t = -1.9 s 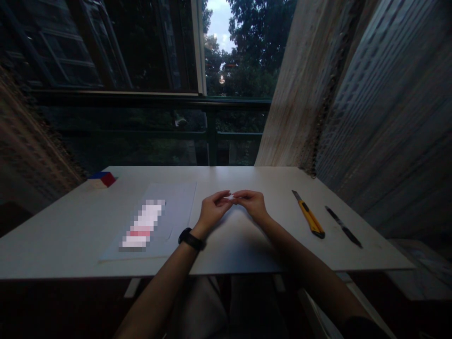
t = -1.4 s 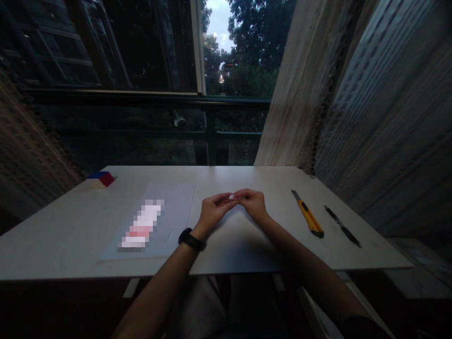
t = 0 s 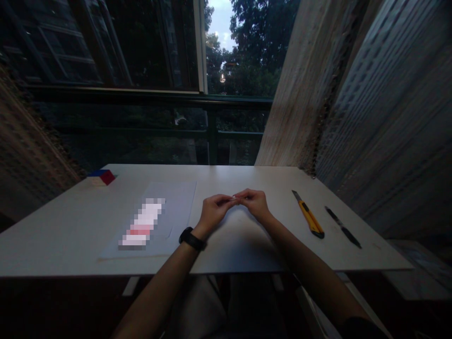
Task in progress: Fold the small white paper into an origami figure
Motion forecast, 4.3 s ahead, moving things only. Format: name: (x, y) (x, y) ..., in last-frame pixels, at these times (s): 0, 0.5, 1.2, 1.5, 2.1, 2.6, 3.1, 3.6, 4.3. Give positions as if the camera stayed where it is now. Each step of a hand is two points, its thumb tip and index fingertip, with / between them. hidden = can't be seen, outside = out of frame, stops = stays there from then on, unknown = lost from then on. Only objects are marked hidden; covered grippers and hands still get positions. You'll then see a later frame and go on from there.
left hand: (236, 203)/(235, 200) (233, 200)/(235, 203) (234, 203)/(233, 197) (234, 202)/(232, 198) (231, 199)/(229, 194) (229, 198)/(228, 194) (231, 199)/(230, 195) (228, 197)/(229, 195) (233, 200)/(233, 202)

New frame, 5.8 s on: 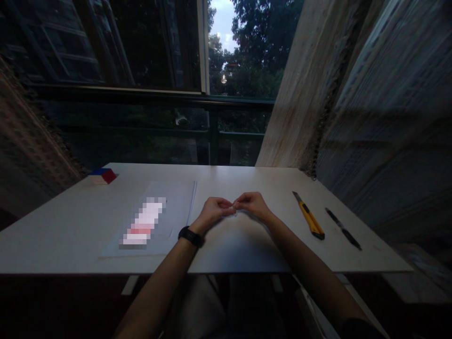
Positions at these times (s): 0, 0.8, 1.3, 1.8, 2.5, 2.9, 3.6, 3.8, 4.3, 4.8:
left hand: (236, 211)/(233, 208) (235, 209)/(233, 210) (235, 211)/(232, 215) (233, 206)/(234, 209) (235, 205)/(233, 206) (233, 204)/(231, 206) (234, 205)/(230, 206) (238, 209)/(233, 199) (229, 197)/(232, 199) (228, 198)/(227, 195)
right hand: (234, 206)/(236, 204) (233, 205)/(236, 202) (232, 207)/(234, 200) (232, 203)/(236, 198) (230, 204)/(232, 200) (230, 205)/(230, 202) (231, 201)/(231, 203) (234, 199)/(235, 202) (231, 203)/(230, 202) (228, 207)/(226, 200)

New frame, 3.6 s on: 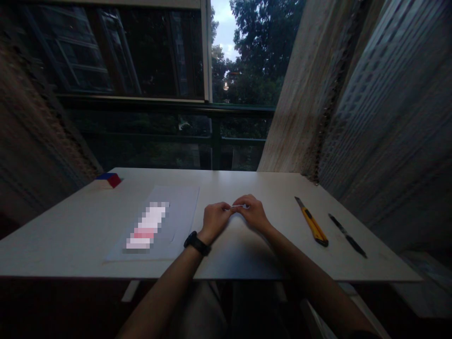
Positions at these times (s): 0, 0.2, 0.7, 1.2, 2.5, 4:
left hand: (237, 210)/(233, 210) (241, 214)/(236, 204) (232, 202)/(235, 204) (231, 203)/(230, 200) (237, 207)/(233, 203) (236, 214)/(231, 204)
right hand: (234, 206)/(234, 208) (237, 204)/(237, 207) (233, 208)/(232, 206) (231, 212)/(229, 205) (232, 210)/(233, 218) (236, 215)/(237, 218)

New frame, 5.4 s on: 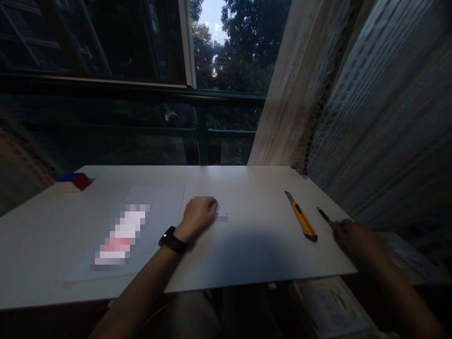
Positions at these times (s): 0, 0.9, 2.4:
black pen: (334, 226) (236, 201) (229, 192)
left hand: (218, 204)/(218, 206) (243, 196)/(246, 204) (231, 234)/(234, 230)
right hand: (330, 226)/(336, 233) (245, 217)/(242, 217) (223, 203)/(225, 210)

